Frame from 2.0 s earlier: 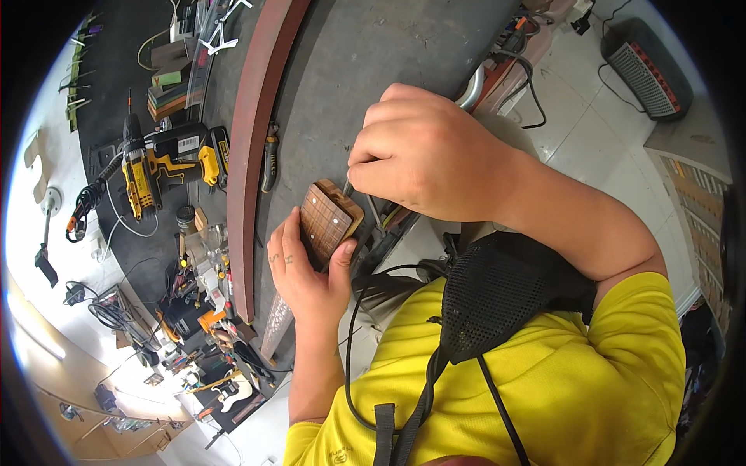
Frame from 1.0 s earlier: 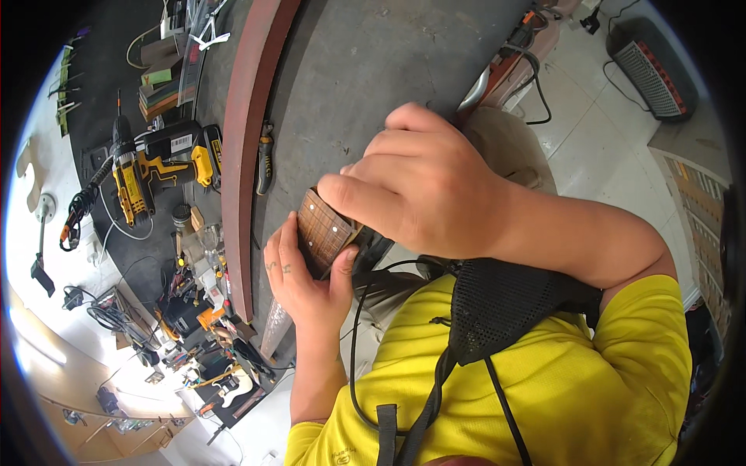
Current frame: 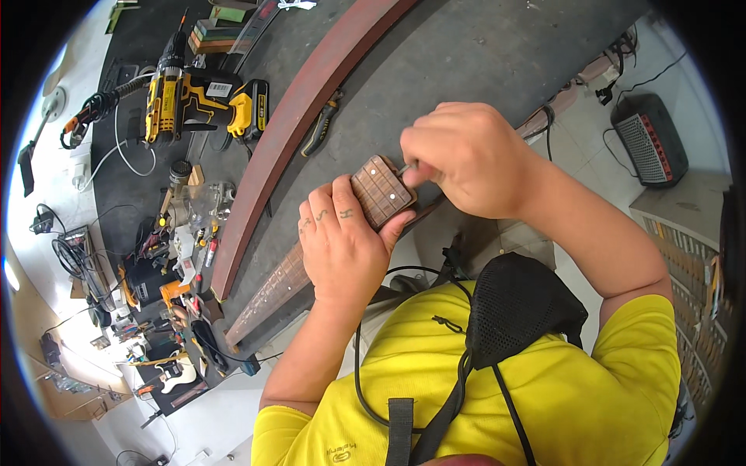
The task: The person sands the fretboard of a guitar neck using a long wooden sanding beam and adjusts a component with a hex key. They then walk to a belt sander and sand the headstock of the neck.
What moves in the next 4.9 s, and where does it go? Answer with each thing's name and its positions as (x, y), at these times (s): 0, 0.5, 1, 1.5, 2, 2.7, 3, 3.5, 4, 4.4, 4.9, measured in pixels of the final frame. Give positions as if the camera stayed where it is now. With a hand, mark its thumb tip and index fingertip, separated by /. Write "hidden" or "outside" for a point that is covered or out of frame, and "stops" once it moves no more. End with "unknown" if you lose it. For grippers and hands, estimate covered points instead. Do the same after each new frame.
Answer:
small metal hex key: (404, 169) (420, 155) (426, 143) (428, 142) (429, 145) (423, 160) (419, 157) (421, 158) (438, 162) (419, 156) (429, 126)
left hand: (412, 215)/(344, 177) (414, 212)/(345, 175) (416, 202)/(351, 172) (420, 200)/(355, 173) unknown
right hand: (408, 167)/(430, 159) (366, 112)/(412, 129) (379, 104)/(412, 115) (382, 99)/(413, 108) (383, 97)/(415, 107) (431, 147)/(431, 140) (449, 180)/(442, 168) (460, 189)/(448, 184) (449, 192)/(441, 162) (389, 131)/(427, 132) (379, 106)/(418, 96)

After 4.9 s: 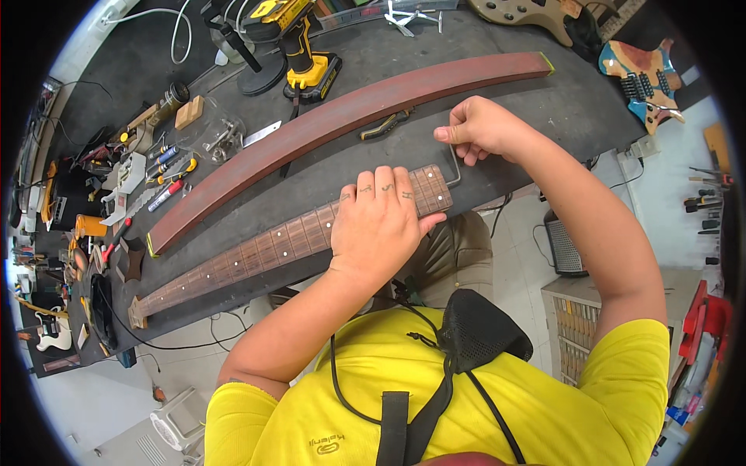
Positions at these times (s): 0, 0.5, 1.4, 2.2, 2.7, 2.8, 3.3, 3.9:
small metal hex key: (456, 167) (457, 166) (460, 183) (460, 171) (456, 166) (457, 167) hidden hidden
long reddish-brown sanding beam: (336, 115) (336, 115) (336, 115) (336, 115) (336, 115) (336, 115) (336, 115) (319, 123)
left hand: (435, 219)/(398, 174) (438, 215)/(399, 171) (434, 214)/(397, 174) (438, 218)/(399, 176) (439, 217)/(400, 176) (438, 216)/(400, 174) (451, 199)/(414, 159) (224, 207)/(203, 175)
right hand: (429, 135)/(457, 143) (445, 147)/(460, 149) (463, 163)/(474, 162) (452, 132)/(462, 159) (434, 132)/(454, 148) (433, 133)/(453, 146) (544, 86)/(555, 91) (509, 45)/(516, 49)

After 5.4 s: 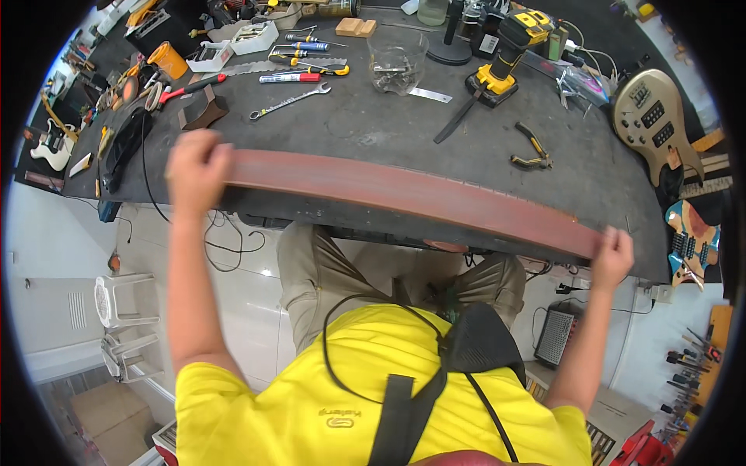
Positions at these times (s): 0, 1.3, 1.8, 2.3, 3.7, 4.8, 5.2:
long reddish-brown sanding beam: (414, 192) (411, 173) (424, 176) (368, 166) (366, 186) (358, 168) (341, 167)
left hand: (226, 143)/(222, 139) (234, 130)/(229, 123) (259, 129)/(251, 125) (212, 124)/(209, 122) (202, 152)/(200, 147) (207, 136)/(203, 134) (189, 132)/(186, 131)
right hand: (606, 230)/(609, 243) (613, 217)/(613, 233) (619, 212)/(618, 230) (595, 204)/(600, 223) (595, 225)/(599, 241) (599, 208)/(602, 228) (577, 200)/(585, 219)

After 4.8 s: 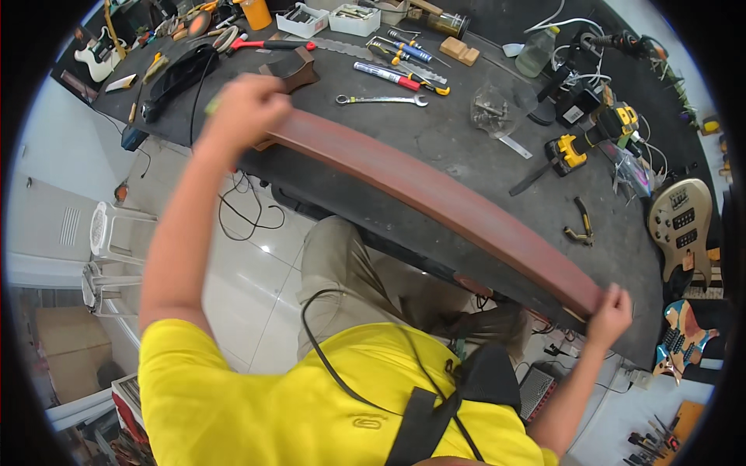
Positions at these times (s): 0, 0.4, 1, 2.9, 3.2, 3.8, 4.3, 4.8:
long reddish-brown sanding beam: (431, 192) (416, 185) (459, 196) (404, 193) (415, 183) (448, 183) (467, 173) (471, 215)
left hand: (283, 101)/(277, 96) (263, 88)/(259, 87) (301, 100)/(295, 98) (270, 94)/(263, 97) (267, 83)/(259, 87) (313, 83)/(296, 85) (251, 55)/(240, 62) (303, 141)/(305, 106)
right hand: (616, 291)/(613, 309) (602, 279)/(602, 298) (620, 282)/(615, 300) (611, 289)/(608, 308) (604, 280)/(604, 297) (623, 274)/(619, 294) (655, 288)/(648, 294) (577, 314)/(597, 294)

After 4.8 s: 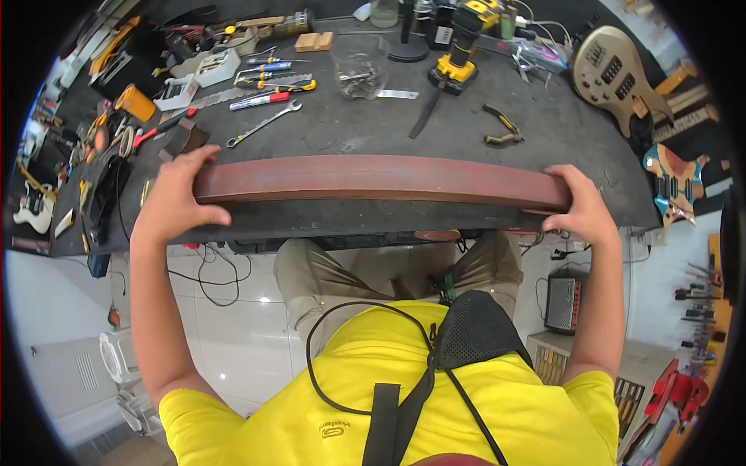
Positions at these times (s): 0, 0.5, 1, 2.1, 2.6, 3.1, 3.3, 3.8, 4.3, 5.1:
long reddish-brown sanding beam: (379, 177) (404, 172) (411, 181) (405, 183) (355, 200) (401, 181) (369, 201) (389, 175) (417, 170) (359, 169)
left hand: (218, 195)/(205, 166) (237, 211)/(230, 177) (204, 168)/(192, 185) (247, 175)/(228, 191) (195, 190)/(187, 202) (218, 186)/(206, 199) (208, 191)/(195, 206) (221, 171)/(207, 188) (250, 160)/(233, 173) (208, 161)/(192, 177)
right hand: (545, 210)/(555, 181) (566, 189)/(572, 167) (593, 166)/(592, 175) (604, 159)/(599, 170) (594, 168)/(591, 176) (605, 162)/(601, 175) (601, 162)/(599, 174) (597, 157)/(595, 167) (598, 150)/(597, 167) (577, 151)/(580, 164)

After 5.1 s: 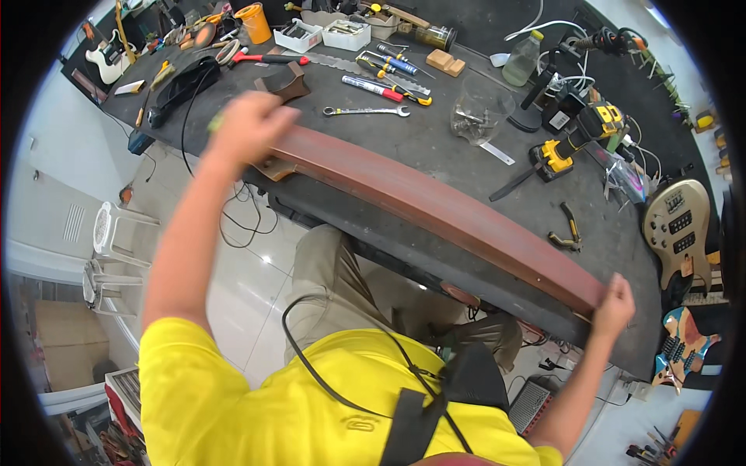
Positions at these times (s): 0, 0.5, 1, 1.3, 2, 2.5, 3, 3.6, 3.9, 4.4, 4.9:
long reddish-brown sanding beam: (431, 202) (432, 198) (476, 232) (464, 222) (453, 223) (476, 232) (450, 223) (522, 240) (524, 238) (514, 257) (484, 256)
left hand: (300, 114)/(276, 119) (303, 110)/(279, 114) (336, 138)/(303, 139) (331, 143)/(301, 143) (320, 139)/(289, 142) (320, 131)/(287, 136) (277, 105)/(252, 116) (301, 109)/(277, 114) (320, 118)/(293, 120) (294, 130)/(267, 134) (257, 121)/(238, 129)
right hand: (616, 282)/(613, 295) (619, 281)/(614, 298) (631, 293)/(623, 304) (631, 300)/(624, 313) (631, 300)/(623, 314) (629, 287)/(622, 301) (608, 274)/(607, 294) (627, 274)/(621, 289) (629, 278)/(622, 292) (623, 287)/(619, 303) (611, 300)/(608, 309)

